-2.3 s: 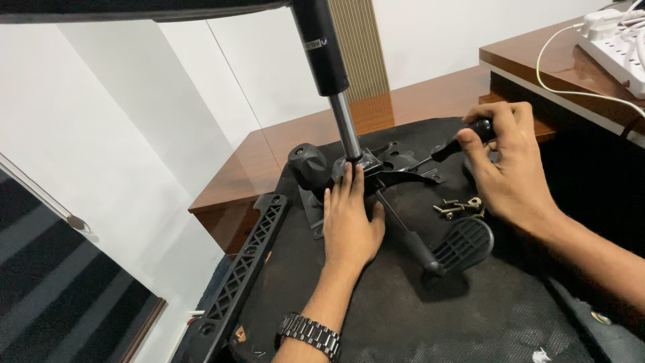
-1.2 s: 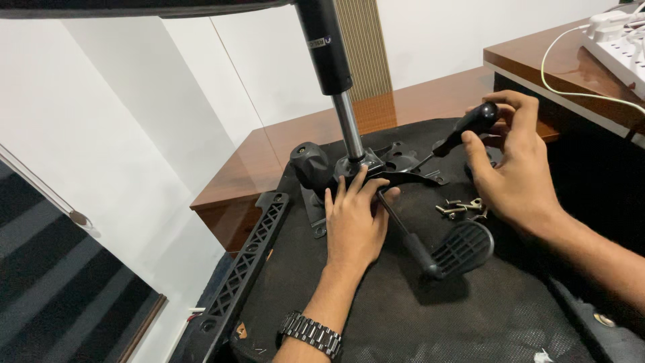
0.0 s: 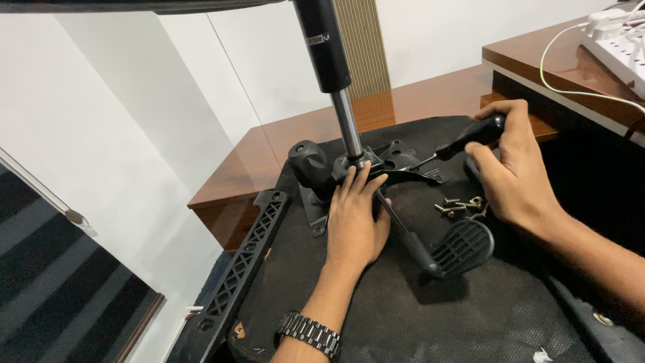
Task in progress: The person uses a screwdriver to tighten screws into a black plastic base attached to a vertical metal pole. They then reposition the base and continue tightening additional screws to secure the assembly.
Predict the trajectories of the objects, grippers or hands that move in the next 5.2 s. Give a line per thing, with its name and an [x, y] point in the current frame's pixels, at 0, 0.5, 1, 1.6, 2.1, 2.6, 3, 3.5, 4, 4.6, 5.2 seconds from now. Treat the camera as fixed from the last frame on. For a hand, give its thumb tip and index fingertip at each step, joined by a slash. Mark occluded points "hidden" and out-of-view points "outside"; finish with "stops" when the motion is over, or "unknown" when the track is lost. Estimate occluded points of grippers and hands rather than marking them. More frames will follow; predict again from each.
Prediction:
left hand: [387, 203]/[381, 175] [385, 206]/[382, 174] [388, 195]/[381, 176] [390, 193]/[381, 175] [388, 195]/[382, 174] [394, 191]/[382, 176] [393, 192]/[382, 175] [393, 192]/[380, 177] [396, 191]/[383, 176] [393, 196]/[382, 174] [388, 204]/[382, 175]
right hand: [470, 143]/[488, 113] [483, 140]/[488, 109] [468, 132]/[495, 98] [457, 134]/[488, 99] [475, 134]/[487, 110] [484, 135]/[483, 110] [472, 128]/[490, 93] [471, 128]/[491, 94] [483, 131]/[494, 95] [485, 134]/[490, 111] [472, 135]/[487, 102]

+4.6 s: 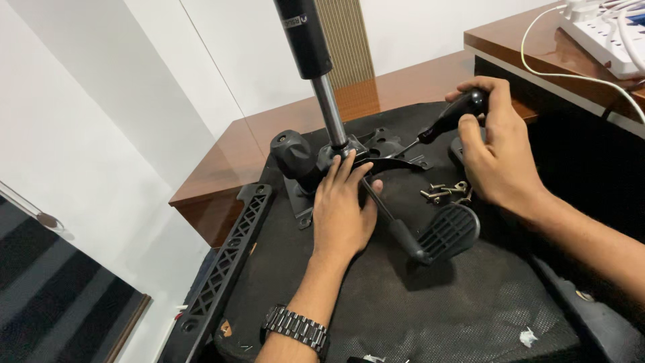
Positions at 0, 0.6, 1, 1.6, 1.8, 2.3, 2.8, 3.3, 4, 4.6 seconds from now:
right hand: [466, 117]/[470, 94] [453, 119]/[467, 85] [450, 120]/[476, 79] [463, 119]/[471, 88] [455, 108]/[470, 87] [450, 118]/[465, 94] [455, 124]/[467, 90] [455, 120]/[464, 86] [457, 124]/[463, 88] [443, 123]/[465, 81]

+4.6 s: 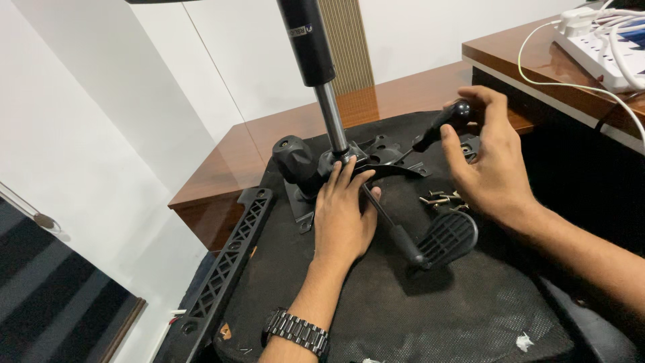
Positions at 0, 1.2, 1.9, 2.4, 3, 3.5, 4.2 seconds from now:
right hand: [445, 131]/[466, 92] [442, 127]/[459, 113] [444, 130]/[461, 106] [449, 135]/[459, 114] [456, 132]/[464, 105] [455, 130]/[468, 98] [462, 130]/[466, 105]

